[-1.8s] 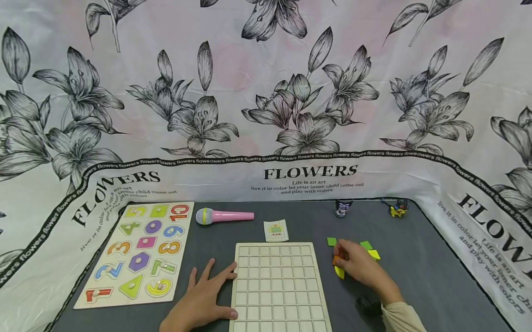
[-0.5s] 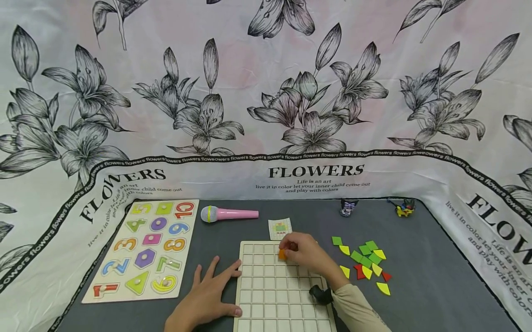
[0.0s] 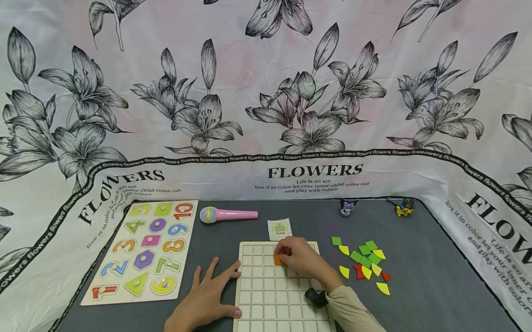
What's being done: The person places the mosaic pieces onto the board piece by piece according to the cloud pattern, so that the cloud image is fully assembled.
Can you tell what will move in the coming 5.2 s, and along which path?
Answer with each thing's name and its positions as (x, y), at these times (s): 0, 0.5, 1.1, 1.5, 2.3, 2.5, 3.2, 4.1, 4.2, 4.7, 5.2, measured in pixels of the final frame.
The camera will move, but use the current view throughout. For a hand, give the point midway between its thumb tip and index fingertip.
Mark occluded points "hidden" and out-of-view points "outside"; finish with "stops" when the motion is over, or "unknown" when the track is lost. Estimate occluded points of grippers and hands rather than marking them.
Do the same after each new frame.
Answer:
yellow quarter-circle mosaic piece: (344, 250) (344, 250) (344, 250) (344, 250) (344, 250) (344, 250) (344, 250) (347, 249) (346, 248) (330, 246) (305, 247)
right hand: (281, 255) (281, 256) (305, 250) (310, 250) (318, 242) (326, 236) (338, 240) (346, 250) (346, 250) (330, 243) (310, 246)

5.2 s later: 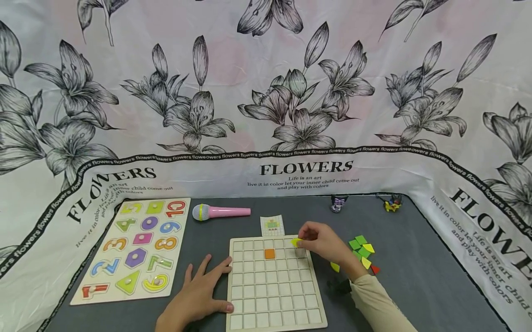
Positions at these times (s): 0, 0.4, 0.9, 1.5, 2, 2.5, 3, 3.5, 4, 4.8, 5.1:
yellow quarter-circle mosaic piece: (297, 243) (279, 250) stops
yellow quarter-circle mosaic piece: (335, 267) (335, 267) (335, 267) (335, 267) (335, 267) (335, 266) (335, 265) (335, 264) (335, 263) (320, 253) (311, 254)
right hand: (302, 241) (288, 248) (288, 254) (287, 253) (289, 249) (301, 248) (323, 251) (335, 262) (335, 265) (324, 251) (315, 253)

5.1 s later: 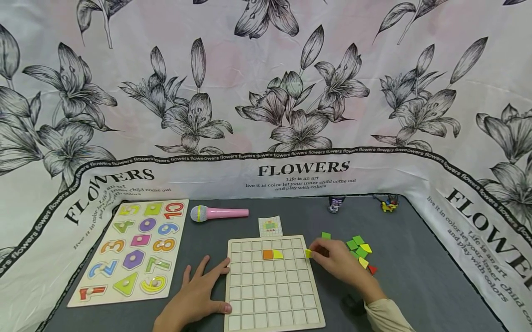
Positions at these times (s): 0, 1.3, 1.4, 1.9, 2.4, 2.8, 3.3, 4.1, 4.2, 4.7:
yellow quarter-circle mosaic piece: (308, 254) (291, 262) stops
yellow quarter-circle mosaic piece: (366, 248) (366, 248) (366, 248) (366, 248) (366, 248) (366, 248) (365, 247) (373, 251) (373, 248) (350, 244)
right hand: (313, 253) (296, 259) (295, 259) (295, 263) (309, 254) (339, 244) (361, 242) (373, 251) (375, 248) (350, 242)

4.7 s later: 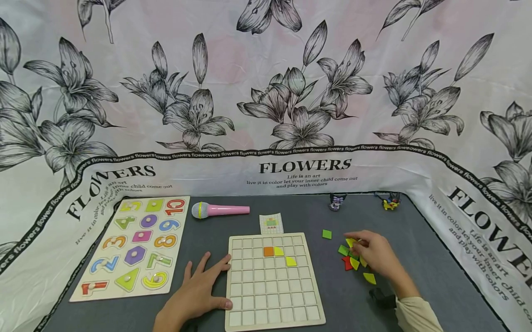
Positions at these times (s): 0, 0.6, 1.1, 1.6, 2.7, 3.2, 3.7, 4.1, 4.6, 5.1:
yellow quarter-circle mosaic piece: (351, 242) (314, 253) (303, 258) (296, 261) (291, 271) stops
right hand: (351, 240) (317, 249) (306, 255) (301, 258) (297, 268) (298, 267) (299, 264) (300, 264) (307, 256) (335, 249)

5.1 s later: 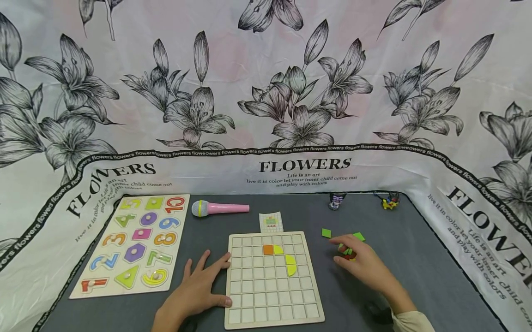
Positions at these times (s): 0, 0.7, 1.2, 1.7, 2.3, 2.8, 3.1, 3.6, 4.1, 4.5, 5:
yellow quarter-circle mosaic piece: (363, 259) (363, 258) (365, 258) (356, 251) (328, 243) (307, 244) (293, 244) (271, 244) (261, 246) (258, 249) (257, 251)
right hand: (334, 248) (362, 257) (364, 258) (355, 248) (330, 238) (310, 241) (297, 242) (278, 242) (267, 244) (263, 248) (263, 247)

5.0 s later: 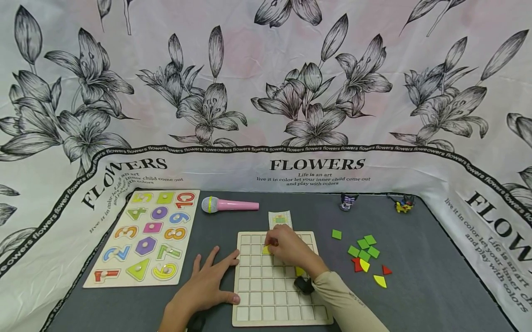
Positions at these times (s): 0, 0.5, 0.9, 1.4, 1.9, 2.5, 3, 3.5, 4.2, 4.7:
yellow quarter-circle mosaic piece: (364, 265) (364, 265) (364, 265) (364, 265) (364, 264) (365, 264) (363, 262) (366, 265) (355, 259) (328, 253)
right hand: (272, 246) (274, 245) (286, 242) (313, 244) (343, 250) (365, 264) (364, 265) (365, 265) (354, 256) (331, 251)

